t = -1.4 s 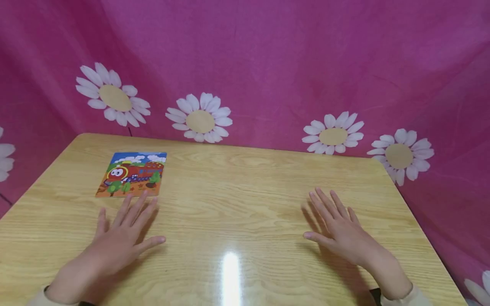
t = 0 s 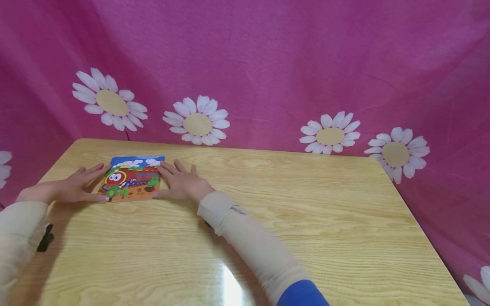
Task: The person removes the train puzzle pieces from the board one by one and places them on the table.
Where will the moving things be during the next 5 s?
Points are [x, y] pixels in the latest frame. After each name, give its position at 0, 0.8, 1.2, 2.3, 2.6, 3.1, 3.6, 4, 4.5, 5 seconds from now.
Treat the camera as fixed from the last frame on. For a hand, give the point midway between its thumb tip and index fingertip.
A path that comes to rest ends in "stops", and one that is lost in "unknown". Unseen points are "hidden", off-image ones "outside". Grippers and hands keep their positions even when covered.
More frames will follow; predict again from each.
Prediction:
train puzzle board: [132, 178] [133, 180] [138, 183] [159, 194] [167, 198] [180, 204] [192, 211] [202, 218] [211, 224] [220, 231]
puzzle piece with cloud and red roof: [152, 165] [153, 166] [159, 168] [179, 179] [186, 182] [199, 187] [210, 194] [219, 200] [228, 206] [237, 211]
puzzle piece with cloud and blue sky: [136, 164] [138, 165] [143, 168] [163, 179] [171, 181] [183, 186] [194, 193] [204, 198] [213, 204] [222, 209]
puzzle piece with sky and yellow chimney: [120, 166] [121, 167] [126, 170] [147, 180] [154, 183] [167, 188] [179, 194] [188, 200] [197, 205] [206, 211]
puzzle piece with red carriage and blue windows: [150, 177] [150, 178] [156, 181] [177, 192] [185, 195] [197, 202] [209, 209] [218, 215] [227, 222] [237, 228]
puzzle piece with red engine and purple wheels: [133, 177] [134, 178] [139, 181] [160, 193] [168, 197] [180, 203] [192, 211] [202, 217] [210, 223] [220, 230]
left hand: [117, 179] [120, 181] [125, 184] [149, 195] [155, 198] [168, 204] unknown

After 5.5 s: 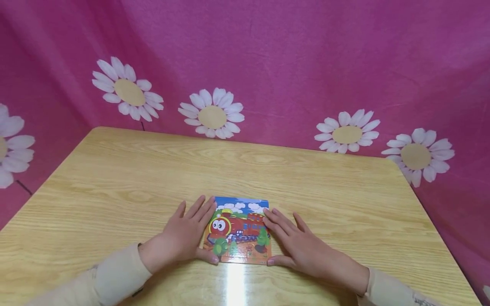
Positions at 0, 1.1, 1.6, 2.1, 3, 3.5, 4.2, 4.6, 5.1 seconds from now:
puzzle piece with cloud and red roof: hidden [257, 210] [257, 210] [258, 209] [256, 209] [276, 207] [329, 211] [336, 211] [336, 211]

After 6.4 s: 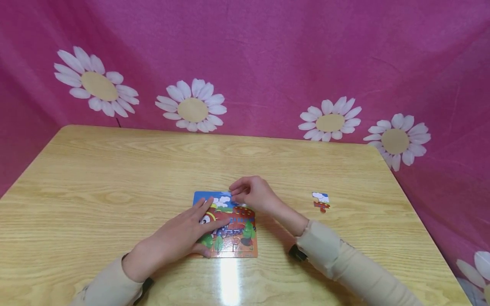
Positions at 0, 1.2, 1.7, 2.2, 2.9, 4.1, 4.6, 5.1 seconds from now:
puzzle piece with cloud and blue sky: [224, 201] [224, 202] [243, 198] [269, 195] [295, 194] [299, 198] stops
right hand: [235, 193] [231, 196] [251, 192] [275, 190] [300, 190] [255, 190] [220, 197] [217, 197]

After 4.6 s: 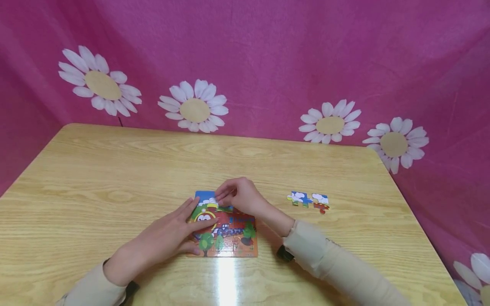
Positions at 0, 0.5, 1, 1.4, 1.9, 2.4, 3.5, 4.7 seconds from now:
puzzle piece with sky and yellow chimney: [208, 202] [208, 202] [207, 202] [207, 201] [224, 197] [258, 192] [277, 194] hidden
left hand: [216, 233] [215, 233] [215, 233] [215, 233] [216, 233] [215, 233] [214, 234] [226, 241]
right hand: [221, 197] [218, 197] [218, 193] [214, 195] [230, 189] [262, 185] [279, 187] [260, 204]

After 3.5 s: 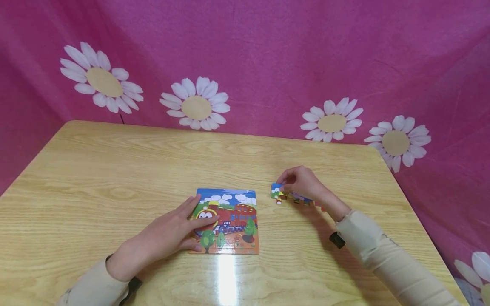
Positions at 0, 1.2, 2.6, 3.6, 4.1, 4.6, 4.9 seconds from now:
puzzle piece with red carriage and blue windows: [244, 220] [244, 220] [242, 215] [291, 218] [315, 219] [326, 220] [327, 222]
left hand: [216, 231] [227, 239] [238, 248] stops
right hand: [281, 185] [261, 202] [255, 210] [295, 209] [316, 210] [328, 212] [328, 213]

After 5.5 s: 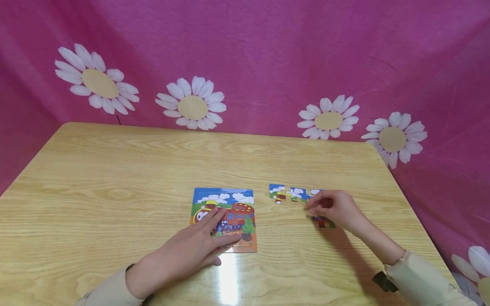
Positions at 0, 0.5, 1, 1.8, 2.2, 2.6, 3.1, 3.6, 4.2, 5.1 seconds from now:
puzzle piece with red engine and purple wheels: [224, 220] [224, 220] [224, 220] [223, 218] [223, 217] [223, 216] [244, 212] [285, 211] [301, 218] [301, 221]
left hand: [235, 243] [225, 245] stops
right hand: [309, 205] [268, 200] [236, 201] [230, 200] [227, 203] [227, 203] [251, 198] [289, 199] [301, 205] [284, 201]

